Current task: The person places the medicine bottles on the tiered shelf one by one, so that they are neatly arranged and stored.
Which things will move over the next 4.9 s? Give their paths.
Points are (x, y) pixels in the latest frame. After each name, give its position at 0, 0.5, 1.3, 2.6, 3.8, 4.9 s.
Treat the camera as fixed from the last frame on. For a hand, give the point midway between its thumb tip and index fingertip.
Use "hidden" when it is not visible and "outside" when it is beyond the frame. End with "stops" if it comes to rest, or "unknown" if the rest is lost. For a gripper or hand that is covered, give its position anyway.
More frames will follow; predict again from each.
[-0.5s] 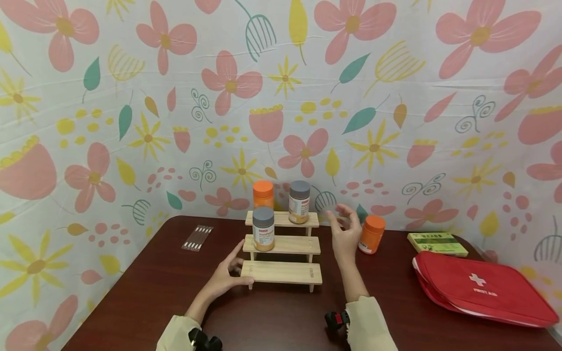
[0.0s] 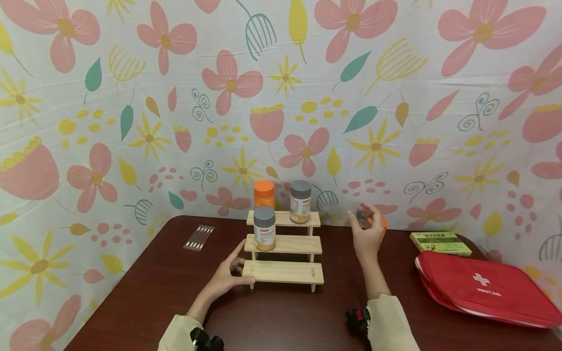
orange medicine bottle with orange cap: (376, 231) (376, 231) (376, 231) (370, 230) (330, 220) (303, 228)
right hand: (365, 208) (389, 212) (389, 220) (384, 218) (345, 205) (315, 216)

